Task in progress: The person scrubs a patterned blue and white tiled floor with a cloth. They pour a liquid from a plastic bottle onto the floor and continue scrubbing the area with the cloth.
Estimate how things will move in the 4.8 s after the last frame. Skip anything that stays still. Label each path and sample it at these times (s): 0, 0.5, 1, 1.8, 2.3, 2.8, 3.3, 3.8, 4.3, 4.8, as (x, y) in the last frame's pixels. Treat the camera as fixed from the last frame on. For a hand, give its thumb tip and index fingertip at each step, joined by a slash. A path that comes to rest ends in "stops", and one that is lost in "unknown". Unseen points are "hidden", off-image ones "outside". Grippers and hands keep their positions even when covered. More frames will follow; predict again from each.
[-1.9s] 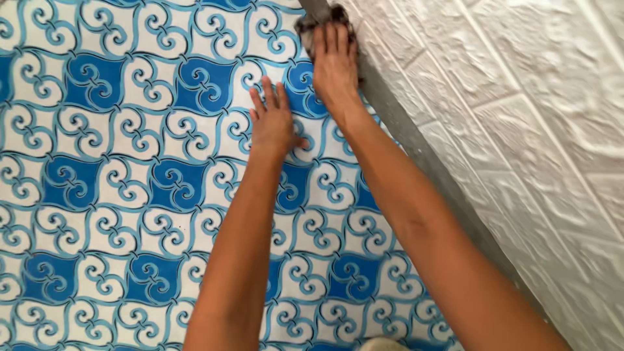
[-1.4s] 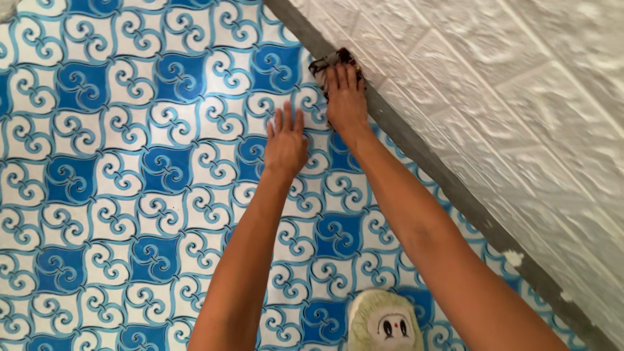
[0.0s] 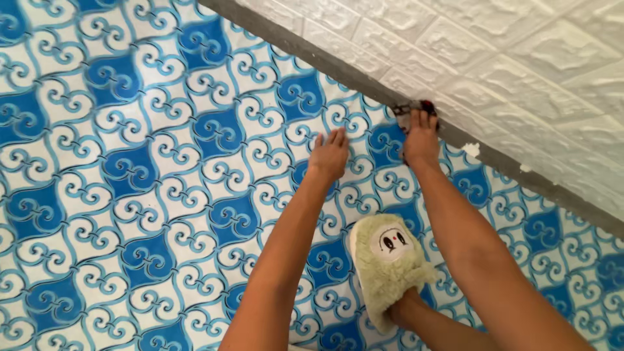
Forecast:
grey cloth with red and black pattern: (416, 116) (429, 122) (304, 113) (293, 154) (265, 144) (221, 172) (192, 184) (134, 238) (127, 204) (163, 214)
left hand: (341, 160)/(348, 133) (340, 156)/(345, 136) (289, 133)/(287, 128) (276, 155)/(269, 137) (244, 158)/(238, 141) (204, 165)/(218, 163) (185, 186)/(179, 178) (136, 241)/(114, 226) (154, 216)/(134, 196) (199, 226)/(169, 206)
right hand: (412, 132)/(412, 107) (418, 135)/(424, 119) (299, 130)/(292, 120) (284, 137)/(280, 126) (247, 109)/(248, 105) (211, 152)/(210, 144) (209, 204)/(191, 195) (172, 251)/(143, 244) (168, 215)/(140, 202) (198, 225)/(178, 206)

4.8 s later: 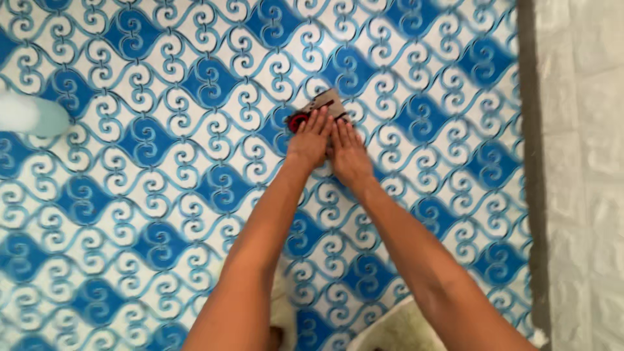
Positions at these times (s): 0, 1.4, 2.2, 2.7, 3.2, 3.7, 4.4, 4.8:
grey cloth with red and black pattern: (320, 115) (434, 146) (423, 156) (464, 86) (478, 50) (480, 96) (492, 133) (497, 122)
left hand: (324, 149)/(328, 115) (421, 169)/(436, 143) (406, 172)/(417, 153) (457, 103)/(461, 81) (474, 57)/(477, 35) (468, 117)/(476, 94) (476, 151)/(492, 130) (479, 141)/(496, 122)
right hand: (328, 148)/(334, 123) (432, 177)/(445, 152) (409, 178)/(435, 160) (460, 108)/(478, 83) (475, 59)/(489, 37) (471, 118)/(493, 96) (480, 151)/(507, 132) (484, 141)/(512, 123)

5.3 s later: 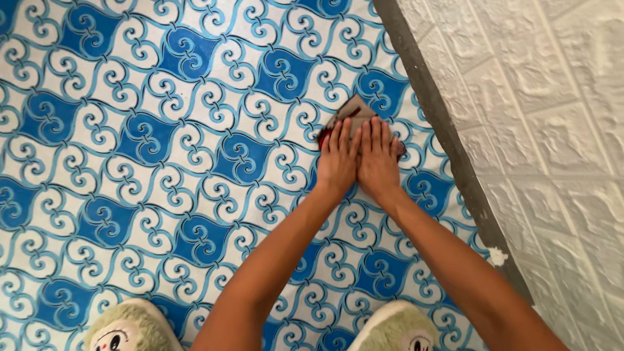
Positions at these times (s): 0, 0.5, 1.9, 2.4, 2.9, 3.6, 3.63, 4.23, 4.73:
grey cloth with red and black pattern: (359, 129) (306, 47) (311, 125) (268, 93) (244, 28) (235, 154) (236, 155) (189, 88) (174, 57)
left hand: (357, 150)/(358, 124) (308, 72)/(302, 45) (312, 149)/(309, 123) (275, 118)/(265, 91) (242, 43)/(233, 18) (248, 181)/(231, 154) (248, 183)/(231, 157) (204, 109)/(186, 86) (175, 69)/(164, 47)
right hand: (359, 149)/(368, 120) (310, 69)/(309, 39) (315, 144)/(318, 114) (276, 111)/(272, 83) unknown

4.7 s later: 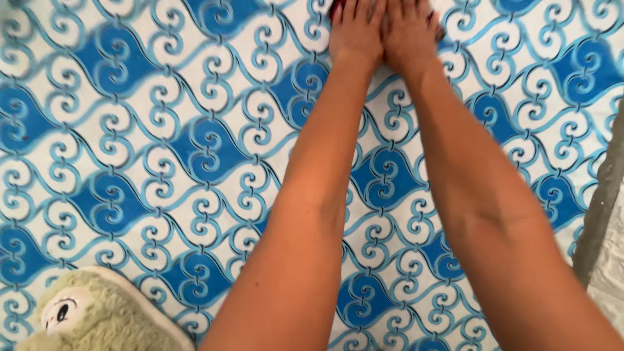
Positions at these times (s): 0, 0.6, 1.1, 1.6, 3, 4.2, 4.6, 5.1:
grey cloth with red and black pattern: (384, 14) (333, 118) (306, 162) (311, 155) outside (240, 2) outside (202, 7)
left hand: (377, 28)/outside (322, 152)/(328, 118) (292, 190)/(304, 159) (294, 178)/(308, 151) outside (231, 41)/outside outside (205, 52)/(197, 9)
right hand: (381, 25)/outside (330, 141)/(340, 109) (305, 177)/(316, 151) (299, 175)/(309, 149) outside (242, 38)/outside outside (210, 49)/(207, 5)

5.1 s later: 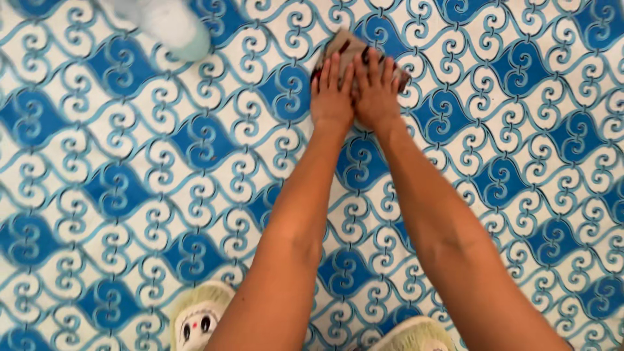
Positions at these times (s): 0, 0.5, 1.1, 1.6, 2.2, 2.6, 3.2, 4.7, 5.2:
grey cloth with red and black pattern: (355, 60) (321, 136) (316, 53) (316, 12) (274, 113) (261, 140) (264, 28) (243, 138) (247, 143)
left hand: (352, 94)/(350, 62) (320, 167)/(317, 136) (312, 84)/(309, 50) unknown
right hand: (353, 90)/(357, 59) (322, 161)/(323, 131) (315, 80)/(316, 48) (315, 18)/(319, 7) (276, 138)/(275, 106) (265, 168)/(263, 136) (272, 53)/(269, 21) (239, 166)/(231, 126) (234, 165)/(229, 122)

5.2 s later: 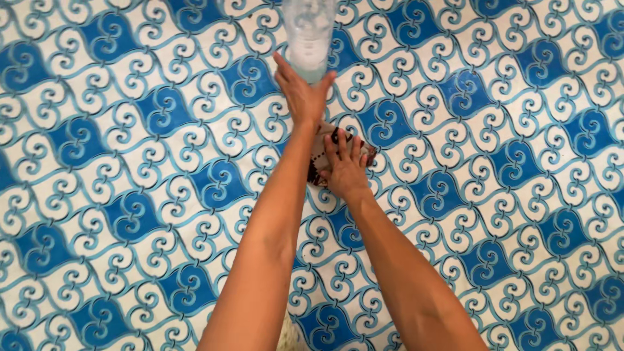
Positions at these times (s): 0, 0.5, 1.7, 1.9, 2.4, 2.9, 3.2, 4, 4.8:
grey cloth with red and black pattern: (337, 156) (333, 147) (445, 218) (445, 219) (447, 218) (441, 205) (443, 203) (411, 178) (410, 198)
clear plastic bottle: (309, 27) (315, 56) (384, 152) (387, 147) (369, 141) (381, 115) (335, 106) (327, 115) (327, 115)
left hand: (334, 75)/(272, 54) (333, 84)/(292, 57) (383, 152)/(407, 141) (385, 152)/(411, 138) (354, 150)/(383, 126) (383, 162)/(363, 112) (363, 146)/(325, 106) (384, 211)/(396, 182) (389, 234)/(390, 201)
right hand: (321, 173)/(327, 136) (322, 166)/(329, 130) (428, 226)/(457, 205) (426, 229)/(447, 197) (422, 223)/(446, 195) (419, 212)/(435, 185) (426, 207)/(445, 184) (390, 202)/(389, 176) (388, 223)/(386, 195)

